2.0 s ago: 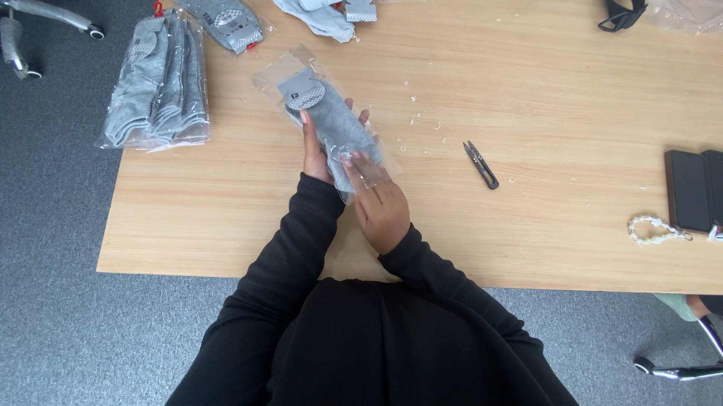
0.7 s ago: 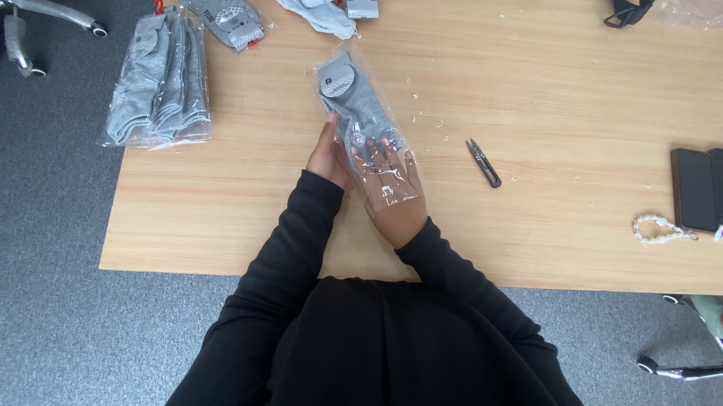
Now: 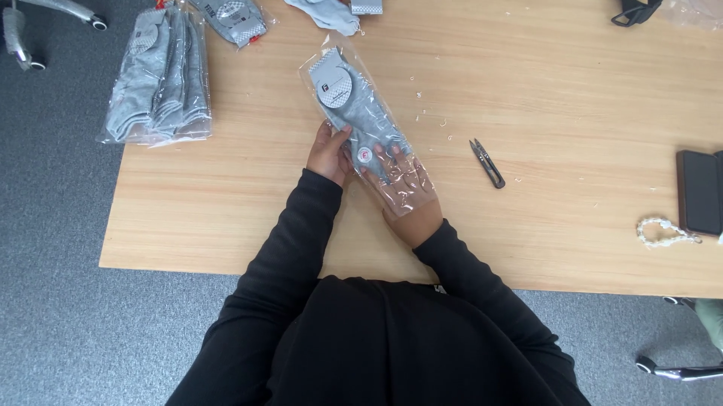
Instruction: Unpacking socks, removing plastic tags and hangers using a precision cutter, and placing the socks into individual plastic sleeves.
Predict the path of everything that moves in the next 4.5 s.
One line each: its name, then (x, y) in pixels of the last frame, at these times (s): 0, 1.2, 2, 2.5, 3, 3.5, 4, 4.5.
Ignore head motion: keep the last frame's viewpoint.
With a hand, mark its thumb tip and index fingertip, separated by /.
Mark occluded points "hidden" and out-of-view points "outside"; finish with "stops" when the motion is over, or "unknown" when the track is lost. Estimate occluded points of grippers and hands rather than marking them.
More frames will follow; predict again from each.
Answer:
gray sock pair in clear plastic sleeve: (361, 122) hidden (351, 124) (361, 124) (359, 124) (346, 127) (394, 143) (405, 127)
left hand: (348, 124)/(341, 112) (324, 112)/(361, 157) (327, 124)/(331, 111) (351, 131)/(350, 114) (344, 128)/(346, 115) (326, 120)/(322, 106) (379, 129)/(376, 117) (364, 126)/(366, 117)

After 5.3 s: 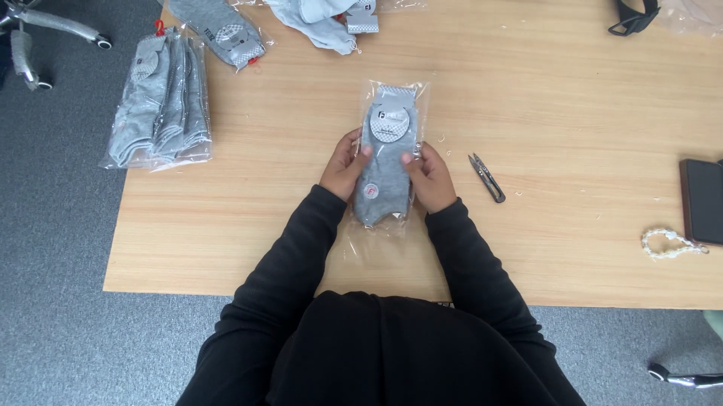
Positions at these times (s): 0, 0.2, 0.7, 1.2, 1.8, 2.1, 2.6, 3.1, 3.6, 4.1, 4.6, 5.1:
gray sock pair in clear plastic sleeve: (386, 160) (392, 170) (400, 183) (381, 166) (395, 173) (402, 191) (415, 174) (401, 211) (390, 216) (386, 224) (386, 230) (382, 231)
left hand: (364, 145)/(365, 129) (378, 161)/(370, 137) (384, 165)/(382, 151) (356, 146)/(350, 137) (330, 147)/(357, 132) (368, 156)/(373, 125) (344, 167)/(334, 93) (392, 149)/(395, 111) (379, 139)/(378, 127) (382, 151)/(387, 142) (375, 198)/(382, 189) (355, 205)/(372, 191)
right hand: (405, 149)/(403, 147) (433, 129)/(424, 133) (430, 127)/(426, 129) (424, 152)/(418, 148) (433, 167)/(442, 158) (438, 164)/(442, 152) (480, 134)/(485, 136) (452, 145)/(452, 145) (418, 150)/(418, 144) (399, 148)/(397, 143) (393, 194)/(396, 191) (408, 205)/(395, 196)

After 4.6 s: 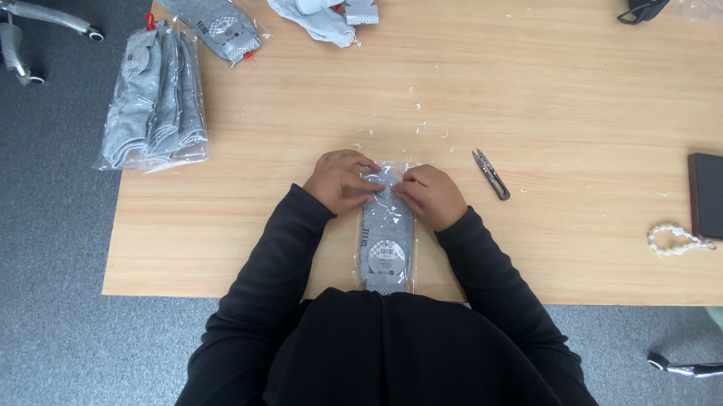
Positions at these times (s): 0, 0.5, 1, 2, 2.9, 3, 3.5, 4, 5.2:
gray sock pair in clear plastic sleeve: (386, 229) (382, 230) (406, 178) (391, 199) (390, 195) (390, 195) (390, 195) (398, 205) (403, 240)
red plastic hanger hook: hidden hidden hidden hidden (356, 44) (359, 54) (368, 37) (398, 134) (430, 199)
left hand: (374, 196)/(381, 187) (354, 204)/(372, 189) (372, 194)/(375, 174) (376, 152)/(373, 150) (364, 143)/(361, 142) (357, 138)/(352, 131) (358, 139)/(349, 125) (376, 162)/(364, 144) (406, 221)/(412, 204)
right hand: (393, 192)/(397, 189) (409, 204)/(395, 194) (417, 180)/(424, 149) (350, 29)/(336, 19) (362, 46)/(360, 37) (364, 54)/(362, 43) (371, 40)/(372, 37) (402, 132)/(400, 130) (439, 194)/(428, 194)

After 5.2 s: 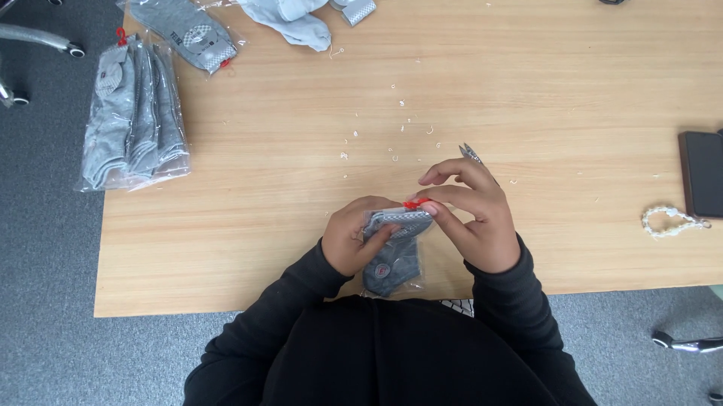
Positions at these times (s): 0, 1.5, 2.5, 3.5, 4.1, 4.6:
gray sock pair in clear plastic sleeve: (393, 246) (402, 258) (384, 200) (339, 137) (110, 107) (166, 106)
stack of packaged gray socks: (133, 114) (133, 114) (133, 114) (133, 114) (133, 114) (203, 120)
red plastic hanger hook: (416, 204) (426, 219) (389, 117) (326, 52) (90, 23) (132, 33)
left hand: (396, 225)/(401, 208) (411, 246)/(416, 226) (384, 167)/(374, 151) (335, 173)/(326, 164) (88, 133)/(89, 131) (158, 134)/(141, 133)
right hand: (424, 199)/(414, 199) (431, 213)/(430, 221) (411, 113)/(409, 121) (393, 154)/(384, 145) (382, 165)/(373, 163) (381, 165)/(373, 160)

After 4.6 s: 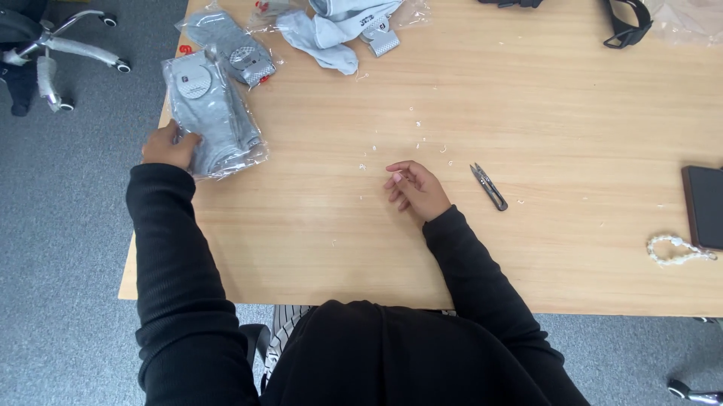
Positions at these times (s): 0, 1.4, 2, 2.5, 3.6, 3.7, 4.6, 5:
light gray sock with black lettering: (356, 23) outside outside outside hidden hidden (326, 136) (314, 154)
light gray ankle sock: (320, 45) (320, 45) (320, 45) (320, 45) hidden hidden (419, 186) (410, 180)
left hand: (197, 135)/(181, 135) (336, 118)/(345, 123) (336, 122)/(347, 123) (336, 123)/(347, 122) (337, 125)/(348, 123) (335, 124)/(348, 123) (330, 157)/(311, 140) (418, 194)/(407, 153)
right hand: (396, 175)/(388, 171) (347, 42)/(317, 2) (352, 37)/(353, 32) outside unknown

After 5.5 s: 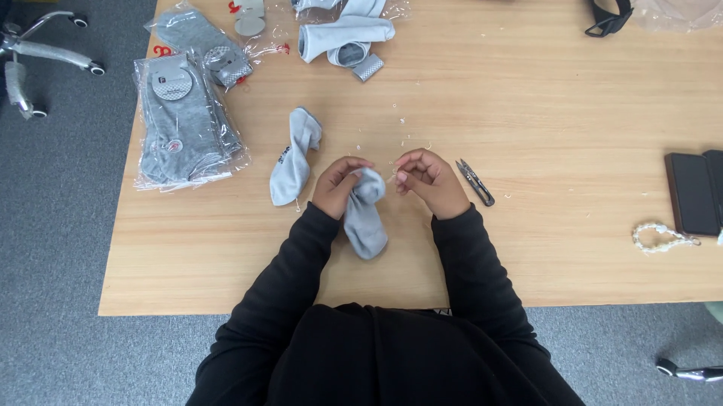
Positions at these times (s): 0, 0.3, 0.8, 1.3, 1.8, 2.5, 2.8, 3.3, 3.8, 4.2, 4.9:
black thread snips: (477, 183) (477, 183) (472, 177) (419, 168) (392, 187) (393, 183) (433, 165) (422, 169) (431, 165) (439, 164) (433, 166)
light gray ankle sock: (365, 213) (370, 228) (367, 234) (363, 235) (362, 236) (364, 237) (363, 236) (375, 217) (382, 204) stops
left hand: (357, 170)/(366, 157) (400, 191)/(398, 170) (376, 176)/(376, 173) (367, 168)/(366, 164) (371, 170)/(369, 166) (375, 174)/(375, 171) (372, 172)/(372, 167) (356, 166)/(363, 157) (384, 185)/(381, 168) (374, 176)/(374, 170) (382, 181)/(382, 172)
right hand: (398, 177)/(396, 164) (399, 178)/(401, 159) (462, 185)/(481, 175) (425, 172)/(427, 164) (400, 174)/(381, 199) (399, 173)/(389, 196) (440, 156)/(422, 175) (402, 173)/(400, 175) (415, 165)/(411, 170) stops

